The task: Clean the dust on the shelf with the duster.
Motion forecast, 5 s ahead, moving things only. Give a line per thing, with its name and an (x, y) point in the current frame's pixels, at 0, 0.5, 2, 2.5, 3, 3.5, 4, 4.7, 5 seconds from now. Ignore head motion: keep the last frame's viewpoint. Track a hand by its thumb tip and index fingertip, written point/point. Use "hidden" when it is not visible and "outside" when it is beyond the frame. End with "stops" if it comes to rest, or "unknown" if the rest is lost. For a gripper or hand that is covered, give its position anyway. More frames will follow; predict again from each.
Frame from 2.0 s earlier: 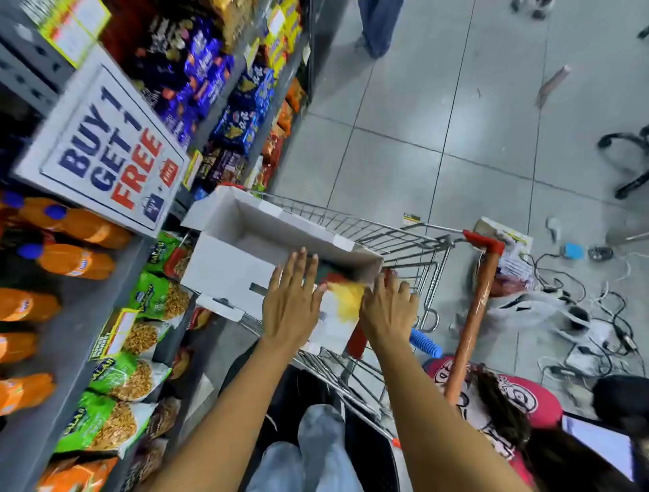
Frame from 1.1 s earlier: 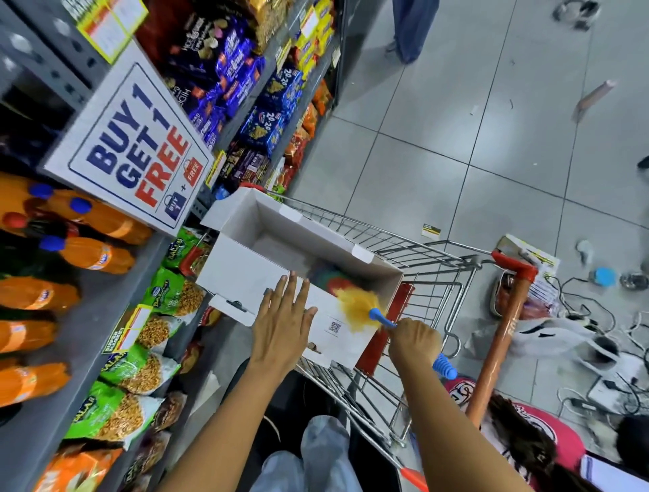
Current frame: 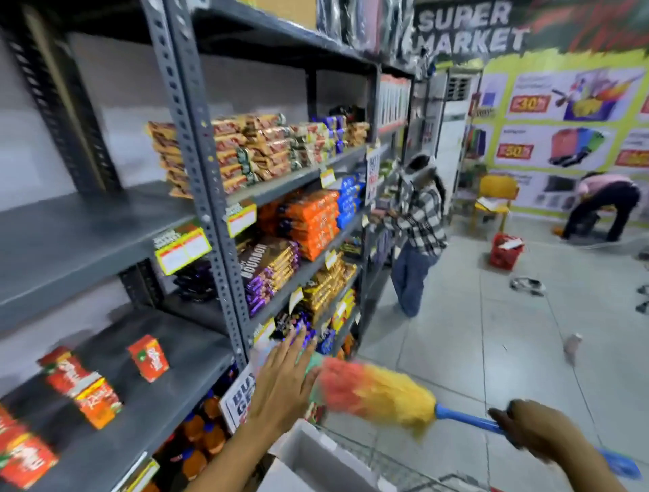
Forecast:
rainbow duster with blue handle: (390, 397) (332, 261) outside outside (43, 250) outside hidden (32, 242) outside
left hand: (319, 362)/(311, 340) (257, 272)/(246, 235) outside unknown
right hand: (488, 407)/(519, 441) (439, 313)/(462, 351) outside outside (169, 244)/(147, 241) outside unknown

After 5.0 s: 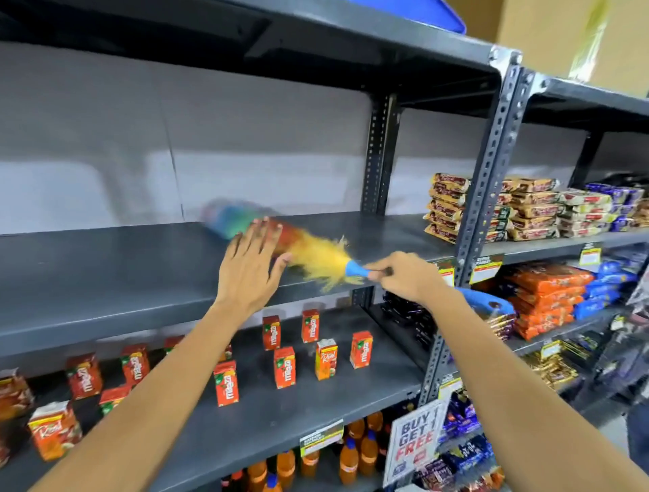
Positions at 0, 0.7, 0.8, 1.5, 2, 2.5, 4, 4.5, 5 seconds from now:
rainbow duster with blue handle: (316, 255) (55, 280) (83, 279) (327, 240) (254, 262) (44, 270) (291, 272) (320, 331) outside
left hand: (288, 252)/(275, 228) (38, 264)/(21, 241) (64, 263)/(49, 240) (212, 260)/(198, 232) (201, 252)/(187, 224) (140, 252)/(128, 226) (277, 270)/(259, 240) (335, 265)/(331, 233) (422, 350)/(419, 323)
right hand: (374, 275)/(362, 268) (125, 281)/(118, 276) (157, 272)/(146, 268) (378, 254)/(378, 252) (320, 269)/(312, 268) (172, 263)/(170, 261) (348, 283)/(341, 280) (403, 320)/(430, 352) (480, 450)/(538, 476)

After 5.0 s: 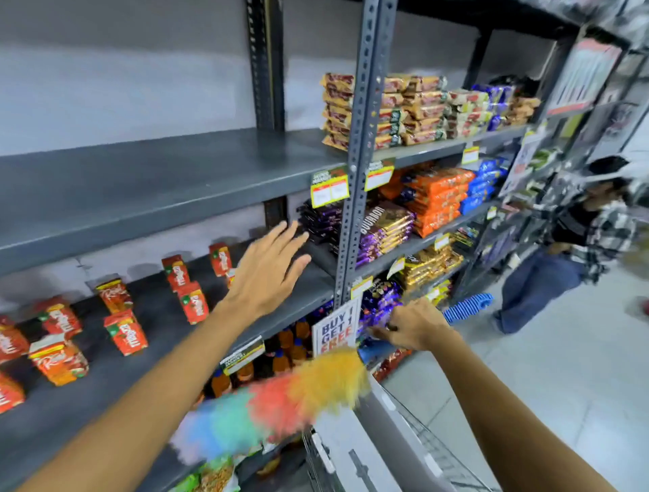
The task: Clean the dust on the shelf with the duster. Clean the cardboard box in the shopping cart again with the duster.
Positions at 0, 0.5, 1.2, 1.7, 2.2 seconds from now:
rainbow duster with blue handle: (319, 384) (419, 421) (420, 471) outside outside
left hand: (306, 255)/(303, 231) (367, 379)/(366, 359) (361, 457)/(362, 445) (384, 471)/(384, 459) (377, 487)/(377, 475)
right hand: (366, 328)/(410, 335) (464, 427)/(493, 431) outside outside outside

